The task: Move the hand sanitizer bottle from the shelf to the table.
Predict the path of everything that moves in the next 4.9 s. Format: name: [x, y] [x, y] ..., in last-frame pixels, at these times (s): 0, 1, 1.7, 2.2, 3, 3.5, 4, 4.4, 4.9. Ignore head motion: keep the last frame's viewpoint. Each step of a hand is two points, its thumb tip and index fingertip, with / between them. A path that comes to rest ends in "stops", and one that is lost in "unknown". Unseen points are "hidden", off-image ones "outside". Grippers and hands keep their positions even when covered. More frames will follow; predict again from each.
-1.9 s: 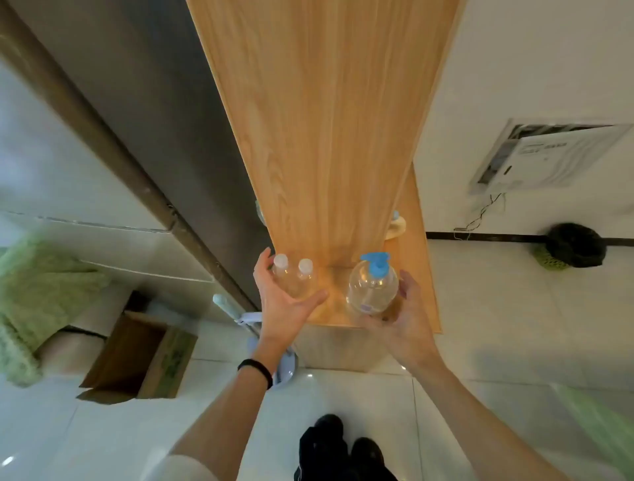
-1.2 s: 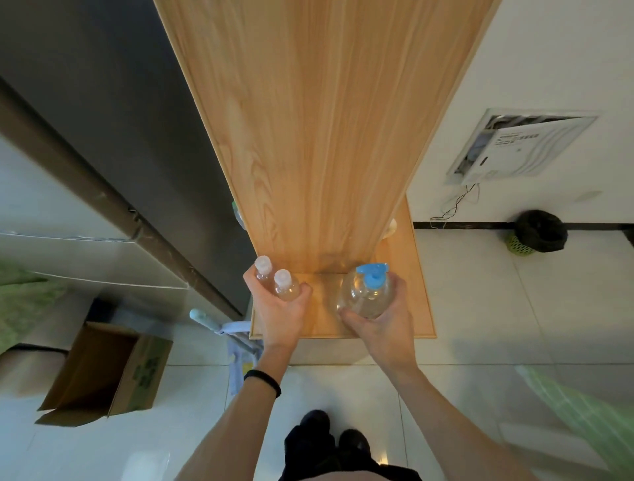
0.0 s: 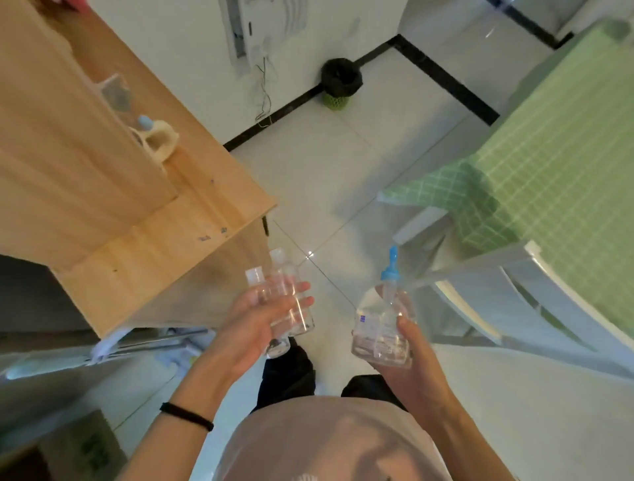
hand sanitizer bottle with blue pump: [383, 322] outside outside outside outside outside outside outside outside
small clear plastic bottle: [267, 315] outside outside outside outside outside outside outside outside
small clear plastic bottle: [290, 296] outside outside outside outside outside outside outside outside
small translucent bottle cap: [255, 276] outside outside outside outside outside outside outside outside
small translucent bottle cap: [278, 256] outside outside outside outside outside outside outside outside
left hand: [299, 298]/[299, 281] outside outside outside outside outside outside outside outside
right hand: [392, 317]/[380, 294] outside outside outside outside outside outside outside outside

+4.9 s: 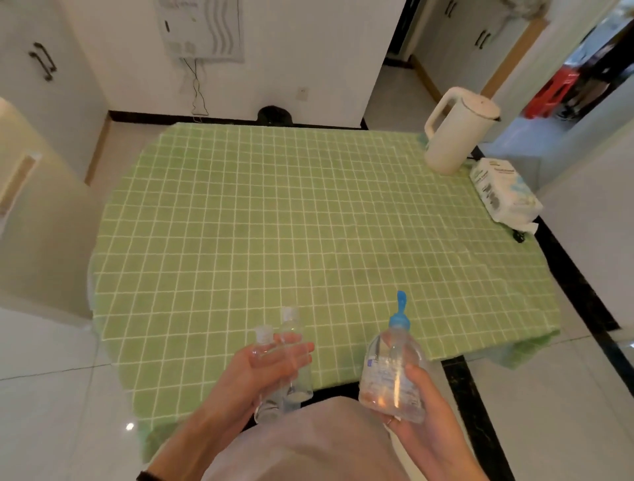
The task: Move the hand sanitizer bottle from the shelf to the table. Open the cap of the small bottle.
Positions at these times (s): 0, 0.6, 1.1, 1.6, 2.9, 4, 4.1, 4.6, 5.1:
hand sanitizer bottle with blue pump: [393, 371] [441, 249] [447, 245] [450, 246] [445, 245] [453, 244] stops
small clear plastic bottle: [266, 377] [381, 259] [402, 253] [405, 253] [399, 250] [413, 273] stops
small clear plastic bottle: [294, 357] [399, 253] [415, 253] stops
small translucent bottle cap: [263, 335] [387, 244] [410, 244] [414, 243] [408, 239] [445, 264] [444, 267] stops
small translucent bottle cap: [289, 315] [403, 238] [421, 243] stops
left hand: [305, 370]/[304, 344] [402, 263]/[398, 245] [416, 261]/[415, 244] [416, 263]/[419, 245] [408, 264]/[396, 246] [419, 281]/[417, 262] stops
right hand: [396, 368]/[385, 339] [430, 265]/[427, 244] [434, 261]/[446, 231] [434, 259]/[451, 233] [437, 251]/[451, 228] [439, 266]/[434, 265] [435, 267]/[433, 264] [431, 277]/[434, 255] [434, 274]/[434, 254]

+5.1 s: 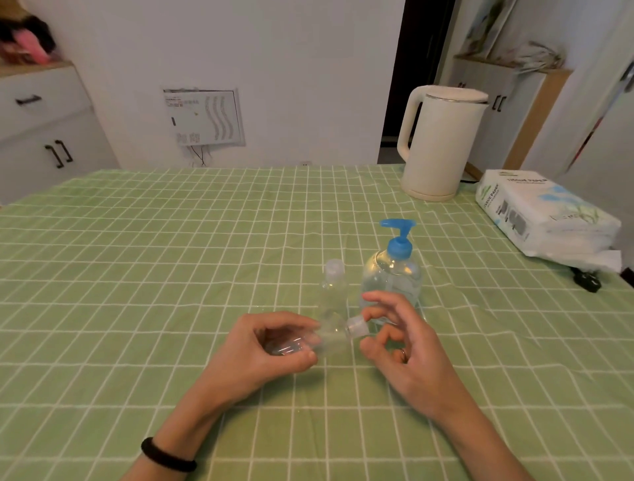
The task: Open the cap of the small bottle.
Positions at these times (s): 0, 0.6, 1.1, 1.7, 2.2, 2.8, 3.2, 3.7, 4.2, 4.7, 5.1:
small clear plastic bottle: [309, 339] [309, 338] [236, 276] [226, 286] [225, 280] stops
small clear plastic bottle: [334, 295] [334, 295] [334, 295] [334, 295] [321, 297] [310, 302] [307, 301] [303, 300] [308, 299] [301, 294] [301, 290]
small translucent bottle cap: [358, 326] [386, 317] [447, 313] stops
small translucent bottle cap: [334, 268] [334, 268] [334, 268] [334, 268] [323, 266] [352, 275] [347, 275] [342, 274] [354, 273] [492, 303] [469, 317]
left hand: [316, 354]/[320, 324] [312, 351]/[317, 319] [238, 294]/[235, 268] [248, 294]/[210, 256] [352, 307]/[329, 264] [330, 319]/[321, 283] [325, 312]/[318, 276] [318, 314]/[313, 279] [319, 313]/[313, 280] [308, 313]/[311, 282] [316, 313]/[307, 280]
right hand: [358, 342]/[363, 298] [379, 325]/[379, 308] [435, 316]/[447, 310] [447, 295]/[470, 284] [308, 275]/[317, 269] [338, 277]/[348, 292] [340, 284]/[344, 243] [347, 282]/[349, 245] [350, 283]/[344, 266] [475, 313]/[471, 293] [450, 332]/[470, 323]

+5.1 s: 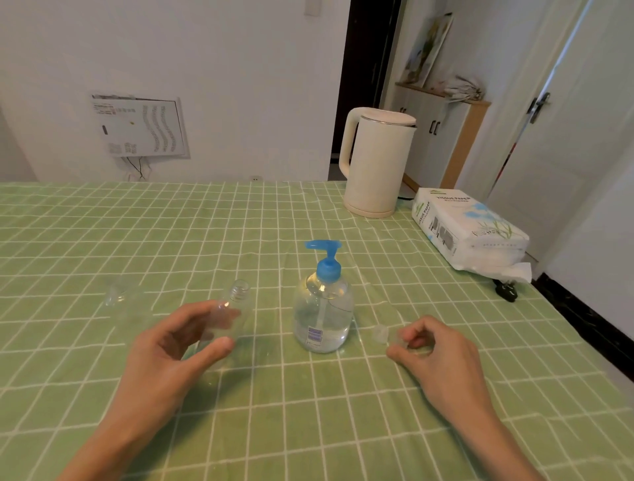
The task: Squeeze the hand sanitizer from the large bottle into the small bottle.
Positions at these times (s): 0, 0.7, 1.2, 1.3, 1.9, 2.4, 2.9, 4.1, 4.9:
small clear plastic bottle: [222, 321] [228, 289] [262, 283] [264, 283] [268, 284] [269, 272] [267, 272] [263, 276] [262, 274]
small translucent bottle cap: [398, 338] hidden hidden hidden [377, 324] stops
left hand: [236, 347]/[229, 309] [247, 301]/[234, 268] [271, 300]/[259, 276] [270, 298]/[260, 274] [273, 301]/[263, 274] [274, 286]/[262, 256] [274, 286]/[264, 257] [272, 286]/[260, 260] [271, 285]/[258, 256]
right hand: [384, 353]/[402, 343] [322, 208]/[296, 222] [318, 228]/[295, 241] [317, 230]/[294, 241] [307, 210]/[296, 212] [319, 215]/[298, 209] [321, 235]/[298, 221] [316, 238]/[298, 226] [320, 247]/[296, 233]

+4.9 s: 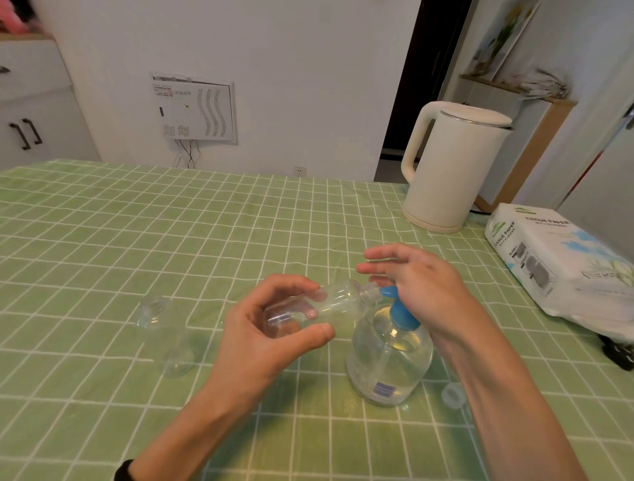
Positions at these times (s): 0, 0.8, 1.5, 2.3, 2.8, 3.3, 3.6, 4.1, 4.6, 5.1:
right hand: [389, 276]/[362, 257] [393, 280]/[366, 254] [400, 273]/[372, 244] [404, 270]/[371, 240] [402, 267]/[377, 226] [401, 270]/[388, 219] [404, 268]/[387, 217] [403, 270]/[384, 223] [400, 274]/[381, 226] [401, 277]/[379, 228]

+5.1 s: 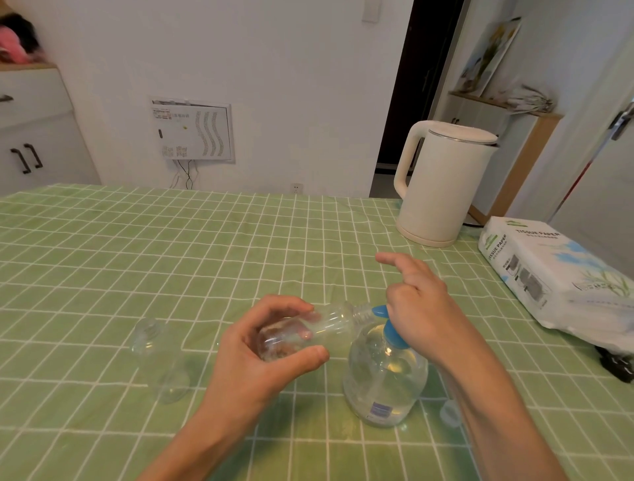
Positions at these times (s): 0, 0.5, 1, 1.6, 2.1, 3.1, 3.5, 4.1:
right hand: [393, 295]/[371, 246] [394, 289]/[370, 245] [392, 286]/[369, 248] [398, 280]/[382, 239] [394, 288]/[374, 247] [394, 298]/[367, 254] [397, 290]/[374, 248] [394, 292]/[374, 249]

